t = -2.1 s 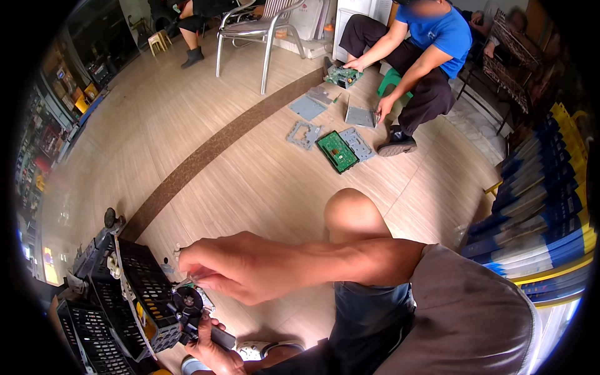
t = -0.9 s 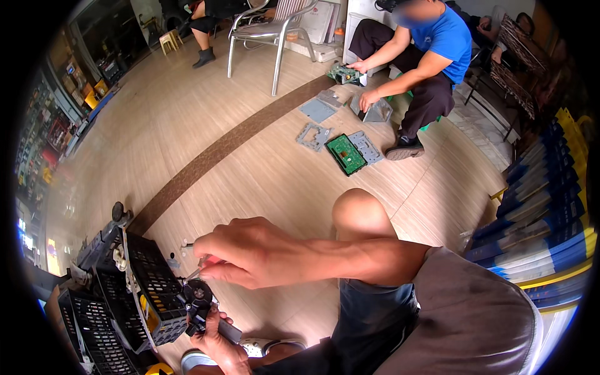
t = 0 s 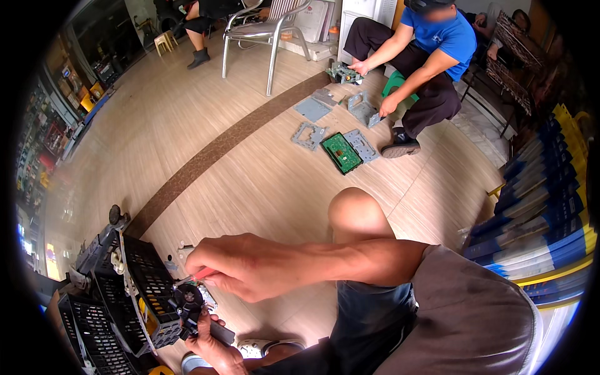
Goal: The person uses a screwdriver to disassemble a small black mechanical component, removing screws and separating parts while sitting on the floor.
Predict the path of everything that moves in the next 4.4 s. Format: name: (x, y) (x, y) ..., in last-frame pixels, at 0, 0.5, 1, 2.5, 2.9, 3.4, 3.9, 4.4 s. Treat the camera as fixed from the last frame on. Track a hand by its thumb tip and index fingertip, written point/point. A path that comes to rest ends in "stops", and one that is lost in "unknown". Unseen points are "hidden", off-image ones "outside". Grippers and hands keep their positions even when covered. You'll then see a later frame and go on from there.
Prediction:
left hand: (202, 310)/(200, 308) (203, 310)/(201, 309) (206, 308)/(200, 308) (203, 311)/(199, 309) (204, 311)/(199, 309) (201, 315)/(193, 312) (204, 315)/(198, 313) (190, 312)/(190, 312)
right hand: (208, 287)/(199, 270) (207, 281)/(197, 265) (206, 277)/(211, 263) (210, 279)/(207, 258) (209, 284)/(203, 263) (213, 285)/(214, 267) (211, 288)/(213, 268) (212, 292)/(208, 275)

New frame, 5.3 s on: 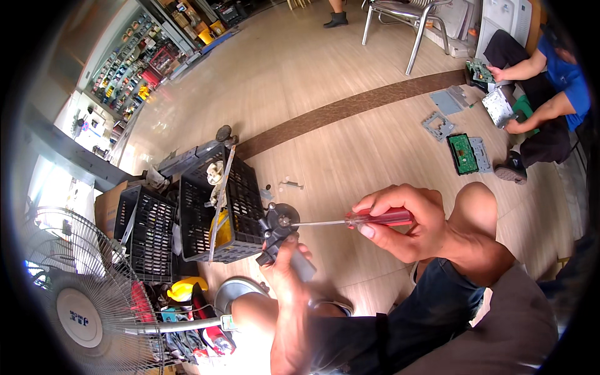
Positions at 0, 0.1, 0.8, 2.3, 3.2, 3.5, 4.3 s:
black geared motor assembly: (281, 238) (281, 238) (285, 237) (272, 242) (272, 246) stops
red-handled screwdriver: (356, 220) (356, 221) (365, 229) (333, 225) (336, 234) (341, 233) (332, 235)
left hand: (292, 238)/(285, 232) (293, 237)/(286, 232) (296, 244)/(287, 234) (281, 243)/(272, 234) stops
right hand: (364, 227)/(371, 209) (365, 227)/(373, 209) (371, 231)/(380, 215) (338, 236)/(351, 220) (338, 240)/(353, 224) (334, 246)/(353, 223) (336, 246)/(353, 227)

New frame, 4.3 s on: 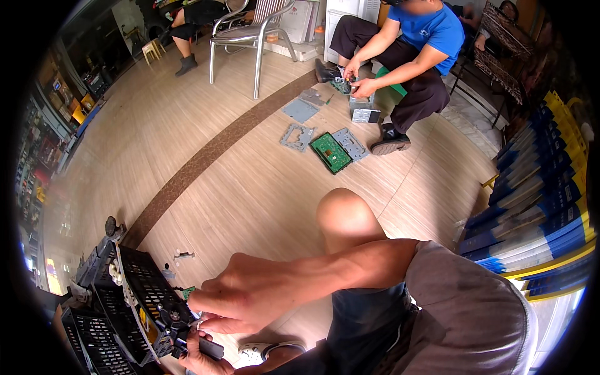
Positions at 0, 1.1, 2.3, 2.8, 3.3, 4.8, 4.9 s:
right hand: (213, 325)/(215, 304) (215, 329)/(200, 311) (214, 336)/(200, 325) (214, 329)/(195, 321) stops

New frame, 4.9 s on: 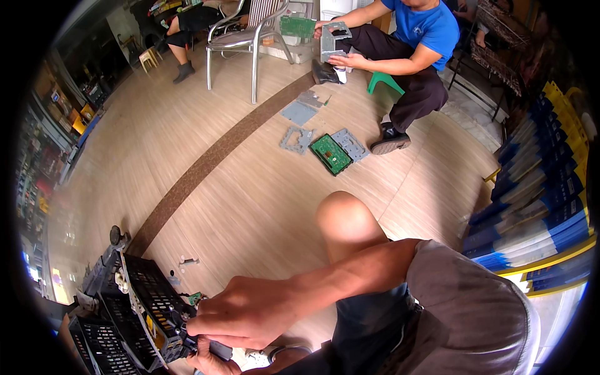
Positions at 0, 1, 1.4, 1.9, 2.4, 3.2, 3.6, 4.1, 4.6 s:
black geared motor assembly: (187, 337) (206, 319) stops
left hand: (201, 332)/(188, 323) (221, 323)/(219, 320) (224, 323)/(221, 313) (221, 324)/(219, 313) (220, 325)/(218, 312) (218, 327)/(217, 311) (216, 328)/(215, 310) (214, 328)/(214, 311) (212, 327)/(212, 316)
right hand: (217, 332)/(201, 325) (217, 312)/(206, 305) (219, 304)/(217, 296) (230, 308)/(219, 299) (231, 311)/(222, 300) (226, 310)/(226, 300) (234, 314)/(219, 304) (230, 311)/(225, 301) (229, 314)/(218, 307)

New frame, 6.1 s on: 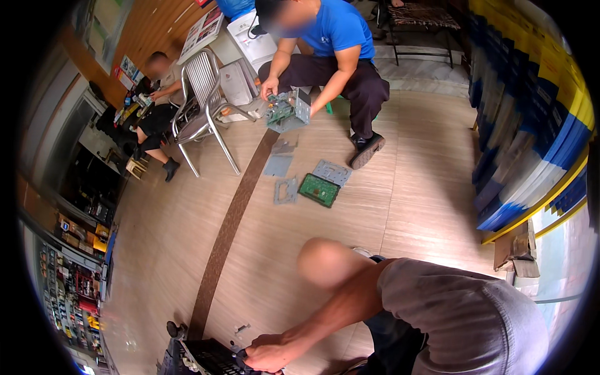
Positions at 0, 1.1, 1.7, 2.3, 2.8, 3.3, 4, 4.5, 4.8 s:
black geared motor assembly: (244, 362) (256, 373) stops
left hand: (253, 370)/(253, 358) outside/(263, 374) outside/(262, 369) stops
right hand: (258, 368)/(253, 360) (267, 368)/(264, 359) (274, 367)/(259, 363) stops

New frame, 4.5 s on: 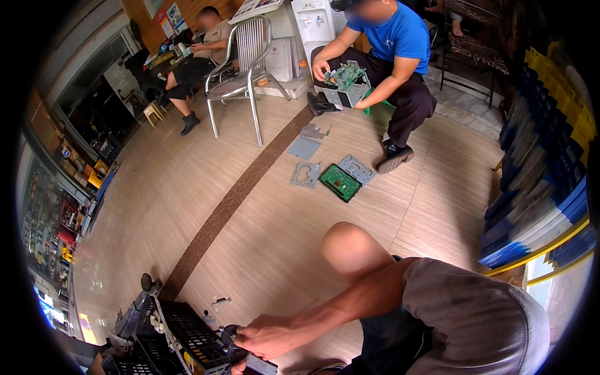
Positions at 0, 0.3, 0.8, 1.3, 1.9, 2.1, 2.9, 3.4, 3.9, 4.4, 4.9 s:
black geared motor assembly: (237, 352) (238, 352) (238, 353) (237, 353) (240, 349) (239, 352) (239, 351) (239, 351) (240, 351) (244, 350) (250, 346)
left hand: (234, 358)/(243, 351) (235, 358)/(244, 353) (239, 358)/(244, 351) (238, 359)/(242, 349) (234, 356)/(242, 347) (243, 357)/(247, 348) (242, 356)/(243, 350) (241, 355)/(244, 350) (245, 359)/(246, 353) (246, 358)/(245, 342) (259, 353)/(249, 339)
right hand: (254, 350)/(231, 336) (255, 350)/(231, 337) (257, 351)/(231, 337) (255, 351)/(237, 340) (250, 346)/(246, 338) (257, 347)/(251, 340) (244, 347)/(241, 343) (262, 348)/(238, 335) (263, 351)/(251, 340) (268, 352)/(252, 342) (262, 343)/(260, 336)

